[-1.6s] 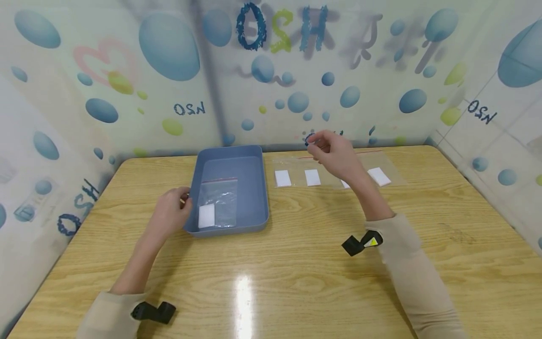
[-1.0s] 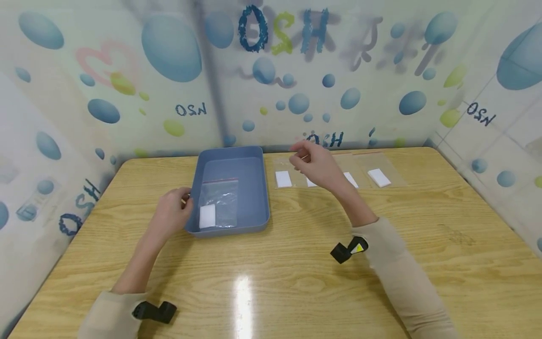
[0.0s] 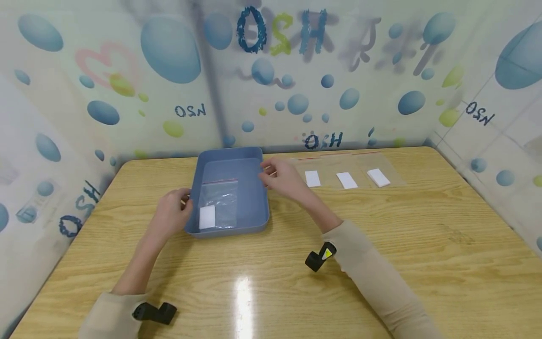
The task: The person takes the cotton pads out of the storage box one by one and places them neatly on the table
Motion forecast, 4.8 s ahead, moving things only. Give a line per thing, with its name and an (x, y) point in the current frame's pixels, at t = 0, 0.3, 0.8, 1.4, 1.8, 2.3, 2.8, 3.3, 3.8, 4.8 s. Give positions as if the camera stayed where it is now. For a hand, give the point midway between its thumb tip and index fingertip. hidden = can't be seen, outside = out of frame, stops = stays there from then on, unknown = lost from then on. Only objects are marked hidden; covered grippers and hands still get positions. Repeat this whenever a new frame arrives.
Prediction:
right hand: (254, 172) (249, 176) (242, 183) (236, 189) (235, 194) (230, 199) (225, 198) (226, 197) (223, 196) (225, 186)

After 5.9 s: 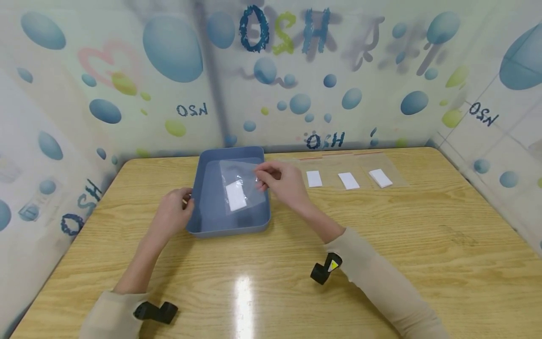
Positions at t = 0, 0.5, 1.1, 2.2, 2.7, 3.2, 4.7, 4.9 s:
clear zip bag with white cotton pad: (242, 186) (254, 181) (273, 179) (301, 187) (305, 199) (307, 210) (313, 216) (310, 216)
right hand: (250, 173) (266, 170) (284, 169) (312, 179) (315, 188) (316, 198) (322, 210) (321, 210)

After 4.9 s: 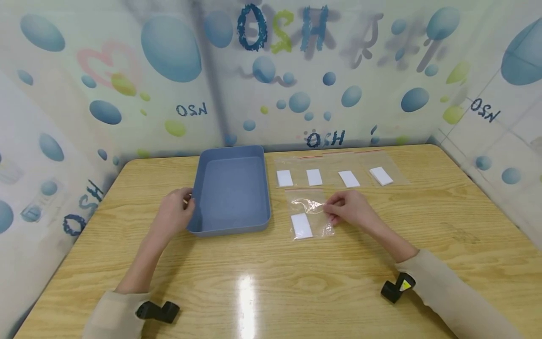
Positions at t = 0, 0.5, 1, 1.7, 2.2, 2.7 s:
right hand: (321, 208) (321, 208) (325, 204) (325, 198) (326, 192) unknown

